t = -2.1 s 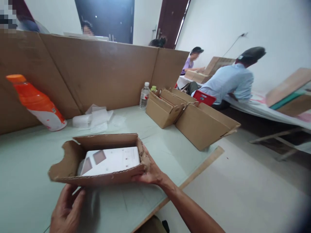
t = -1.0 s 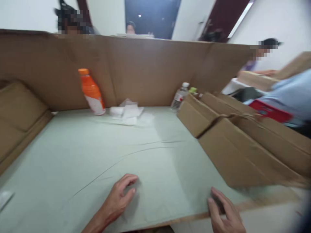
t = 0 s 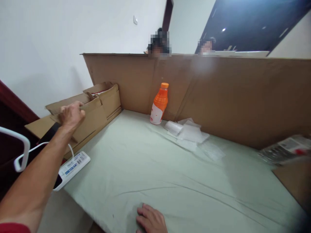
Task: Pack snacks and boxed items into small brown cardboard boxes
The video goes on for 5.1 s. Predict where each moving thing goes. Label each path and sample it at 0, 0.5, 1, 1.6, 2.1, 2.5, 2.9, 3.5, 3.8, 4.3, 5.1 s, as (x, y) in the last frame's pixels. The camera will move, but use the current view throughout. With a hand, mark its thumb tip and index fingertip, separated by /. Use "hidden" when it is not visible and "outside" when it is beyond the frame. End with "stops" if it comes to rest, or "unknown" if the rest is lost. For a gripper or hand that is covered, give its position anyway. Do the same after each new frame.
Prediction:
cardboard box with red snack packets: (78, 118) (138, 148) (158, 173) (154, 152) (145, 152) (147, 150) (151, 150) (151, 151) (151, 151) (158, 151) (158, 151)
long bubble wrap strip: (212, 151) (212, 151) (212, 151) (212, 151) (210, 155) (211, 145) (211, 185) (216, 199) (216, 199) (216, 199) (205, 159)
short bubble wrap sheet: (192, 133) (192, 133) (192, 133) (192, 133) (192, 133) (192, 133) (192, 133) (195, 153) (213, 153) (202, 222) outside
left hand: (82, 108)/(82, 106) (134, 157)/(140, 157) (124, 175)/(117, 156) (142, 166)/(135, 154) (138, 167)/(130, 156) (139, 167)/(131, 159) (139, 166)/(132, 160) (138, 166)/(132, 160) (138, 166)/(132, 159) (143, 217)/(143, 189) outside
right hand: (134, 230)/(135, 220) outside/(173, 225) outside/(194, 211) (179, 200)/(180, 174) (216, 164)/(211, 157) (227, 151)/(221, 148) (218, 210)/(213, 207) (209, 161)/(203, 158) (241, 159)/(233, 156) outside (200, 172)/(197, 167)

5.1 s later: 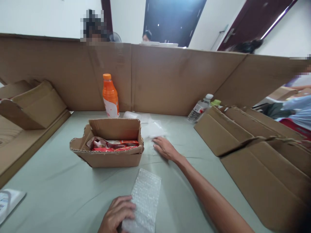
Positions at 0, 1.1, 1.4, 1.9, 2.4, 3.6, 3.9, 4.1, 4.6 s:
cardboard box with red snack packets: (111, 145) (111, 145) (111, 145) (111, 145) (111, 145) (111, 145) (111, 145) (111, 145) (136, 170)
long bubble wrap strip: (155, 135) (154, 142) stops
short bubble wrap sheet: (144, 201) (144, 199) (145, 206) (144, 195) (143, 213) (115, 139) (120, 138) stops
left hand: (131, 231)/(134, 221) (135, 210)/(137, 187) (133, 214)/(140, 201) (131, 203)/(125, 185) (137, 214)/(136, 187) (115, 181)/(119, 173) (87, 171)/(80, 160) (86, 161)/(78, 152) (108, 179)/(107, 171)
right hand: (154, 145)/(152, 142) (150, 220)/(146, 211) (152, 214)/(147, 208) (154, 206)/(149, 202) (150, 226)/(145, 206) (119, 138)/(120, 139) (150, 127)/(149, 124) (144, 158)/(143, 145) (163, 198)/(164, 185)

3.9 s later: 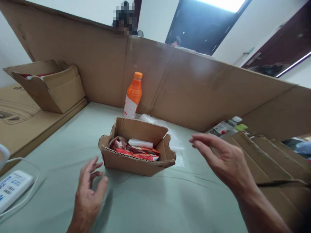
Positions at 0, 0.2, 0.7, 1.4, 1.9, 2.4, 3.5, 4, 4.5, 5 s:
cardboard box with red snack packets: (136, 149) (136, 149) (164, 190) (225, 223) (263, 191) (247, 166) (235, 159) stops
cardboard box with white and maroon snack bag: (50, 86) (50, 86) (50, 86) (50, 86) (50, 86) (50, 86) (50, 86) (57, 84) (90, 115) (136, 174)
left hand: (105, 173)/(97, 158) (106, 163)/(96, 149) (128, 190)/(124, 177) (178, 213)/(163, 193) (235, 198)/(214, 166) (227, 169)/(218, 149) (147, 202)/(155, 192) (71, 74)/(63, 66) (81, 133)/(90, 134) (84, 201)/(89, 183)
right hand: (187, 144)/(184, 140) (166, 173)/(166, 157) (185, 228)/(187, 211) outside/(254, 227) (238, 209)/(283, 213) (224, 195)/(240, 183) unknown

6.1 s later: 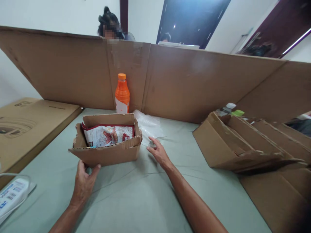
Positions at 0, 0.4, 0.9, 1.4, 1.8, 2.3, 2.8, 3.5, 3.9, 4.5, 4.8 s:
long bubble wrap strip: (152, 135) (160, 150) (170, 188) (159, 203) (160, 199) (165, 179) (162, 173) (163, 195) (161, 201) (158, 204) (157, 201)
left hand: (99, 163)/(91, 157) (95, 166)/(81, 156) (146, 195)/(146, 170) (153, 216)/(151, 204) outside/(149, 223) (162, 186)/(160, 179) (147, 200)/(152, 183) (150, 206)/(158, 196) (151, 221)/(160, 211) (148, 222)/(157, 206) (149, 207)/(152, 191)
right hand: (148, 147)/(148, 138) (169, 154)/(170, 152) (184, 200)/(179, 184) (178, 179)/(168, 162) (179, 186)/(174, 170) (190, 201)/(184, 191) (168, 202)/(160, 196) (170, 229)/(165, 218) (169, 225)/(164, 215) (167, 222)/(162, 211) (167, 220)/(162, 205)

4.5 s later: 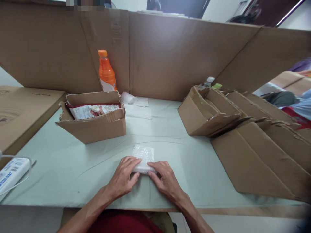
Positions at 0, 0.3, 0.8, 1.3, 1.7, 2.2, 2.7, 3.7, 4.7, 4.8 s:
cardboard box with white and maroon snack bag: (94, 118) (94, 118) (94, 118) (94, 118) (94, 118) (94, 118) (94, 118) (124, 137) (238, 158) (239, 158)
long bubble wrap strip: (144, 161) (143, 159) (138, 166) (137, 165) (142, 130) (95, 116) (101, 119) (101, 119) hidden hidden
left hand: (136, 172)/(143, 162) (137, 164)/(139, 153) (137, 168)/(136, 156) (133, 170)/(136, 161) (111, 140)/(112, 134) (108, 142)/(111, 139) (92, 137)/(94, 135) (96, 147)/(93, 142) (135, 164)/(136, 156) (134, 164)/(136, 157)
right hand: (150, 171)/(147, 165) (151, 170)/(147, 161) (146, 172)/(143, 167) (142, 169)/(141, 168) (146, 134)/(147, 133) (104, 111)/(102, 111) (111, 87)/(110, 87) (142, 163)/(154, 131) (226, 179)/(278, 189) (225, 180)/(275, 189)

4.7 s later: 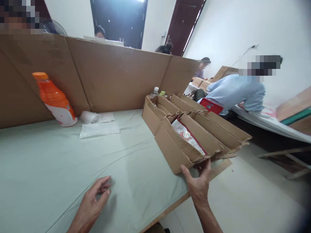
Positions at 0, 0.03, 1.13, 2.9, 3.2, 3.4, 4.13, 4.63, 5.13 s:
long bubble wrap strip: hidden hidden hidden hidden hidden (192, 131) (211, 132) (148, 165) (149, 168)
left hand: (109, 188)/(110, 178) (108, 189)/(110, 179) (81, 203)/(91, 190) unknown
right hand: (183, 163)/(207, 156) (182, 164)/(206, 156) (100, 157)/(97, 149) (123, 164)/(120, 159) (185, 133)/(179, 128) (188, 129)/(181, 126) (187, 143)/(180, 129) (196, 128)/(193, 126) (187, 125)/(185, 126)

